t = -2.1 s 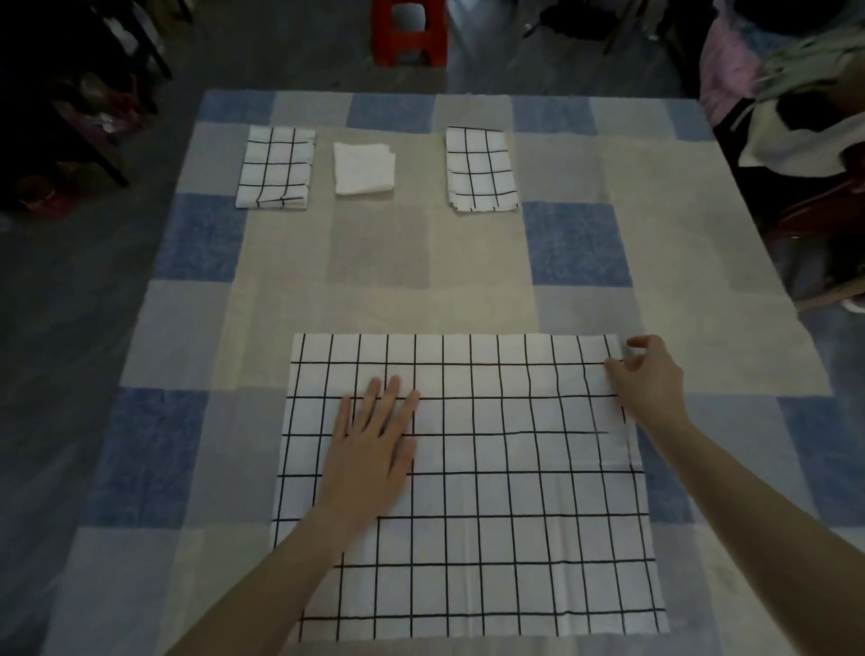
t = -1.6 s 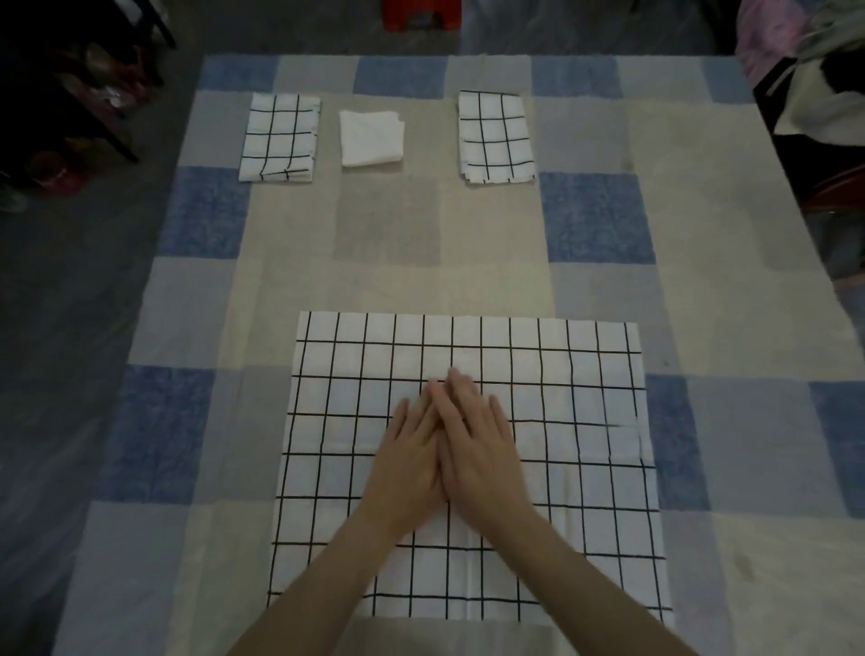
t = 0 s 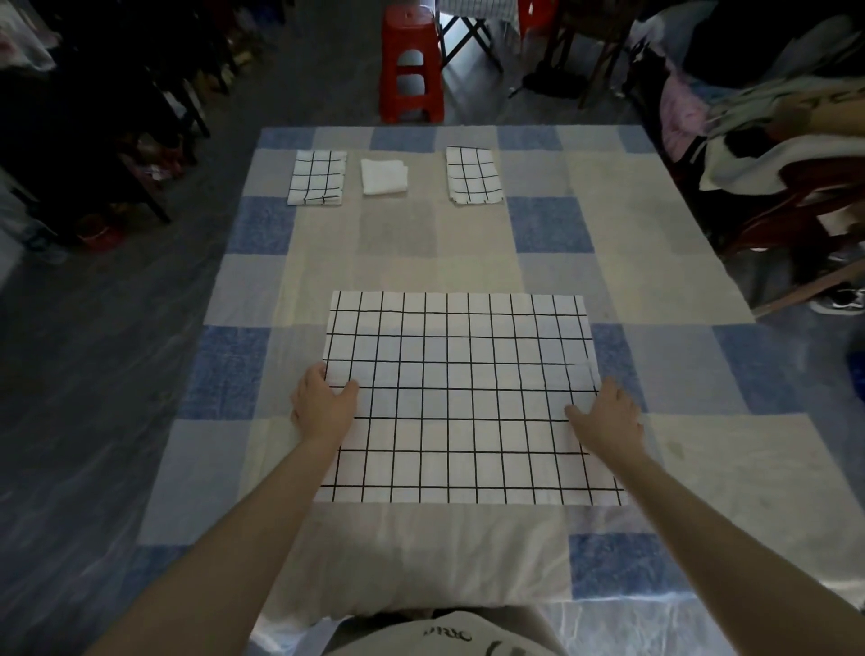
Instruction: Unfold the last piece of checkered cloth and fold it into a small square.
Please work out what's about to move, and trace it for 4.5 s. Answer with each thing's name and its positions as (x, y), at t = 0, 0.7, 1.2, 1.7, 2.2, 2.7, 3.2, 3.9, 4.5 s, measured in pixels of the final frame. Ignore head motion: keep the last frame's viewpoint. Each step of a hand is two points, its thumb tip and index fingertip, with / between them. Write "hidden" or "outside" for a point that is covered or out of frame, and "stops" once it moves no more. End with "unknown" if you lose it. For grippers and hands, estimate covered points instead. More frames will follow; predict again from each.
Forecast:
white cloth with black grid pattern: (459, 391) (469, 358) (476, 373) (471, 456) stops
left hand: (353, 381)/(325, 369) (328, 291)/(325, 288) (321, 389)/(323, 379) (346, 457)/(355, 451) (436, 472)/(441, 435) (438, 459)/(443, 421) (442, 463)/(444, 422) (426, 470)/(441, 434) (363, 452)/(364, 440)
right hand: (570, 408)/(610, 382) (619, 317)/(617, 333) (637, 418)/(646, 445) (635, 485)/(643, 484) (533, 468)/(546, 427) (535, 451)/(550, 412) (543, 445)/(556, 408) (451, 458)/(460, 418) (573, 460)/(585, 424)

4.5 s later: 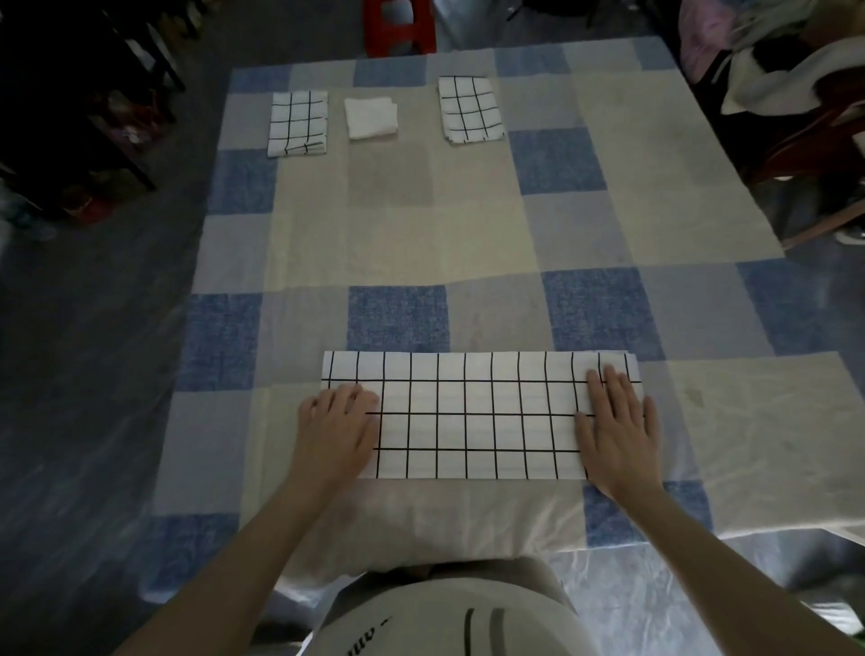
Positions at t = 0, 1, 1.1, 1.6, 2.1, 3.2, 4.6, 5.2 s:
white cloth with black grid pattern: (480, 414) (482, 410) (481, 412) (566, 269) (515, 290) (494, 338) (486, 330) (486, 331)
left hand: (368, 415)/(369, 403) (492, 403)/(495, 354) (492, 402)/(498, 347) (563, 218)/(554, 214) (455, 340)/(472, 344) (439, 375)/(432, 335) (499, 405)/(490, 339) (498, 381)/(491, 335)
right hand: (586, 412)/(598, 375) (614, 433)/(636, 440) (618, 421)/(632, 422) (729, 210)/(762, 228) (597, 448)/(588, 432) (496, 280)/(492, 279) (531, 353)/(542, 319) (500, 307)/(506, 274)

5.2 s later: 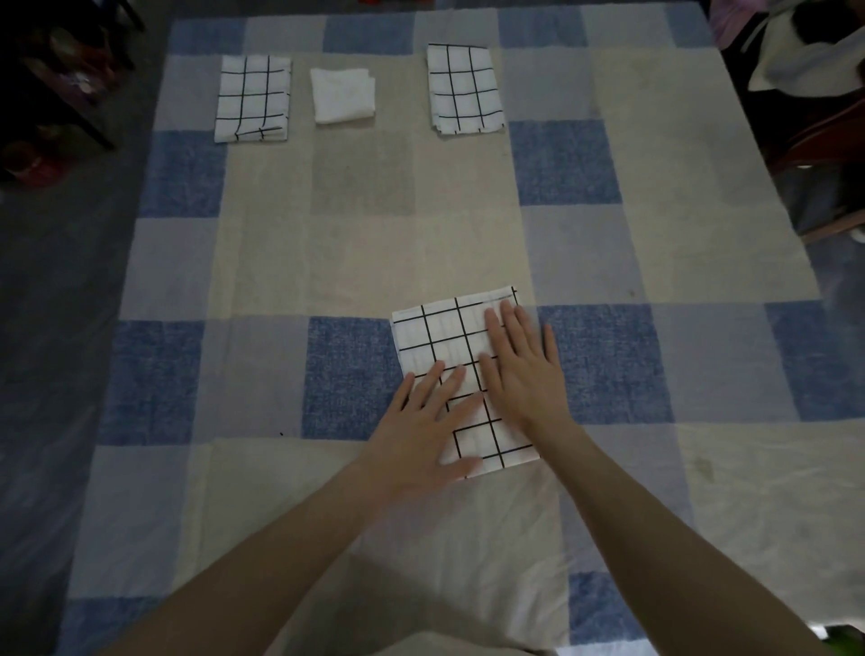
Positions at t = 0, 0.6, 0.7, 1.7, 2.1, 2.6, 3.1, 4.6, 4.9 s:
white cloth with black grid pattern: (469, 381) (469, 380) (470, 382) (484, 389) (506, 342) (474, 448) (475, 444) (474, 440) (522, 472)
left hand: (479, 449)/(475, 387) (485, 453)/(467, 387) (482, 461)/(461, 394) (426, 388)/(384, 362) (426, 323)/(402, 290) (414, 470)/(395, 411) (414, 444)/(411, 403) (472, 479)/(458, 402) (522, 460)/(529, 426)
right hand: (487, 351)/(497, 309) (495, 346)/(504, 305) (504, 344)/(516, 303) (515, 373)/(498, 363) (569, 351)/(588, 372) (533, 488)/(545, 507) (547, 476)/(553, 471) (519, 429)/(529, 421) (569, 474)/(577, 465)

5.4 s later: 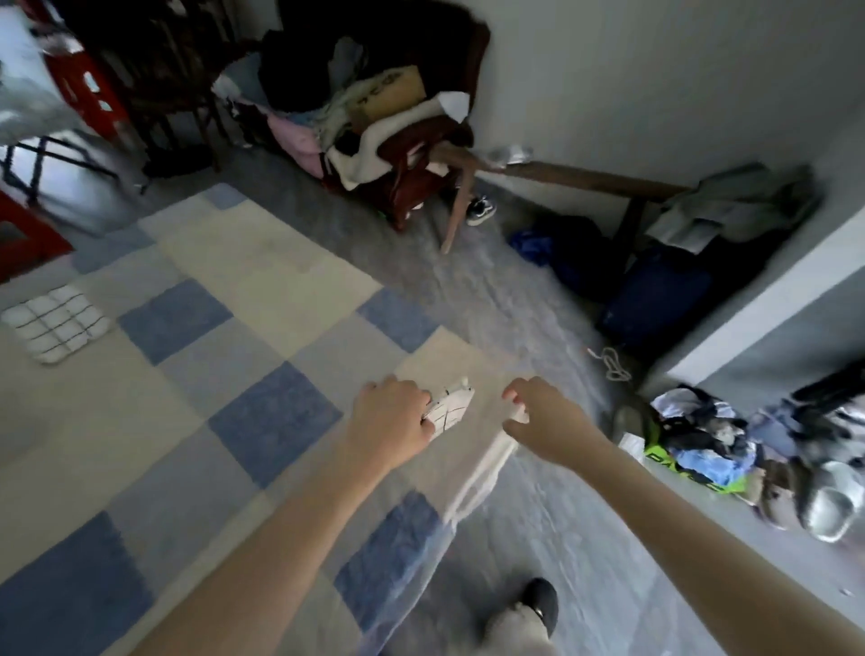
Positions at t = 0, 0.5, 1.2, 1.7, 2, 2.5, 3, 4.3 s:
white cloth with black grid pattern: (439, 413) (656, 333) (636, 180) (541, 139) (469, 124) (376, 144) (238, 164) (166, 247)
left hand: (426, 412)/(417, 409) (666, 308)/(657, 306) (640, 157)/(634, 151) (539, 119)/(530, 119) (464, 109)/(460, 113) (363, 128)/(357, 134) (223, 152)/(216, 163) (140, 247)/(134, 250)
right hand: (503, 422)/(502, 398) (766, 323)/(756, 309) (703, 149)/(698, 149) (575, 114)/(568, 111) (491, 105)/(482, 100) (370, 112)/(353, 110) (236, 117)/(223, 120) (115, 195)/(117, 192)

